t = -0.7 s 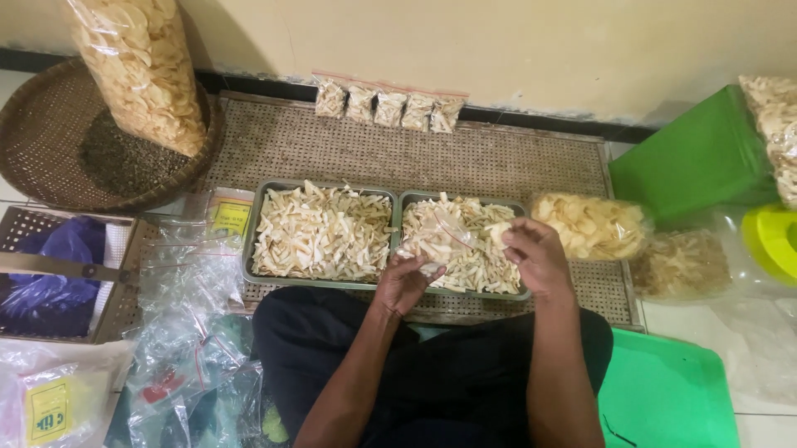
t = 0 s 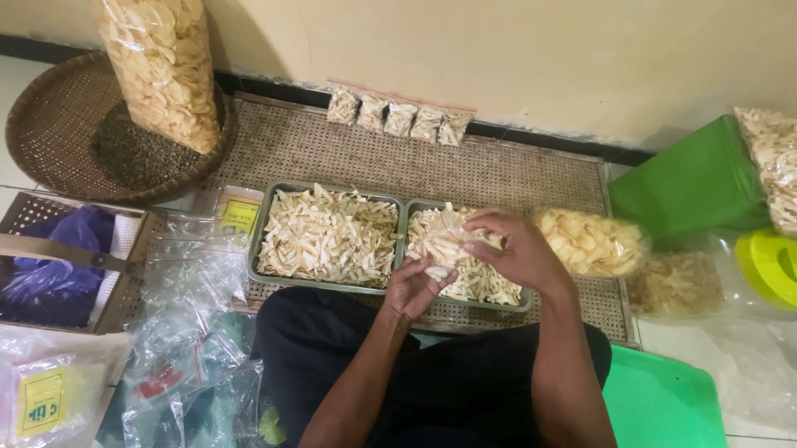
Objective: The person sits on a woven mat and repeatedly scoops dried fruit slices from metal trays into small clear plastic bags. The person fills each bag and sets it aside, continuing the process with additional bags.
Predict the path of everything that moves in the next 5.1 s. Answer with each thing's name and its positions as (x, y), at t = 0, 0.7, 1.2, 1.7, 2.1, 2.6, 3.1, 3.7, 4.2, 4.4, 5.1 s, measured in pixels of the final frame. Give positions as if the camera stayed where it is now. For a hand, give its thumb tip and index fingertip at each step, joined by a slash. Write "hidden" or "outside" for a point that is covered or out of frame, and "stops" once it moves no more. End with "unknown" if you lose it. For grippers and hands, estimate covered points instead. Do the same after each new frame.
small clear zip bag with red seal: (443, 246) (449, 243) (435, 239) (435, 239) (456, 249) (466, 240) (464, 246) (459, 240) (454, 244) (453, 241) (465, 242)
handful of pale dried fruit slices: hidden hidden (507, 255) (513, 258) (513, 234) (497, 220) (486, 218) (481, 215) (474, 227) (467, 227) (489, 233)
left hand: (426, 264)/(421, 253) (446, 265)/(442, 236) (424, 259)/(405, 263) (423, 262)/(417, 259) (441, 266)/(435, 250) (451, 262)/(444, 242) (451, 269)/(448, 244) (448, 266)/(441, 245) (448, 265)/(444, 242) (447, 263)/(444, 234) (451, 267)/(449, 240)
right hand: (468, 246)/(460, 228) (476, 235)/(464, 232) (501, 261)/(503, 246) (510, 257)/(510, 250) (518, 227)/(521, 220) (496, 220)/(498, 207) (484, 216)/(481, 208) (478, 214)/(478, 206) (468, 225)/(467, 219) (470, 228)/(456, 217) (492, 235)/(489, 225)

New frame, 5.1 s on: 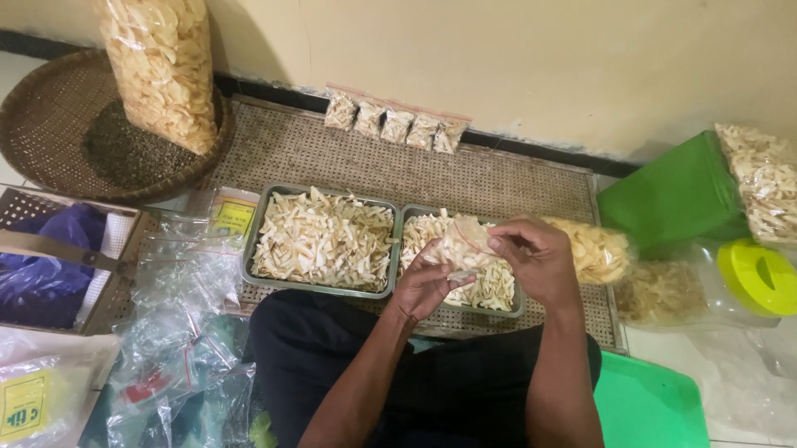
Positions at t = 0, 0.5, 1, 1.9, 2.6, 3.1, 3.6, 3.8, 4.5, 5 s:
handful of pale dried fruit slices: (487, 238) (482, 237) (470, 241) hidden hidden hidden hidden hidden hidden hidden
left hand: (447, 272)/(445, 245) (446, 272)/(445, 247) (438, 270)/(440, 242) (444, 268)/(441, 240) (441, 259)/(434, 239) (445, 259)/(437, 233) (443, 265)/(437, 235) (450, 258)/(450, 229) (461, 234)/(472, 225) (459, 234)/(466, 220)
right hand: (489, 239)/(486, 230) (489, 232)/(481, 226) (487, 237)/(472, 234) (491, 241)/(488, 225) (472, 234)/(481, 216) (478, 240)/(477, 234) (470, 252)/(459, 247) (479, 245)/(471, 243) (472, 255)/(461, 247) (472, 254)/(464, 251)

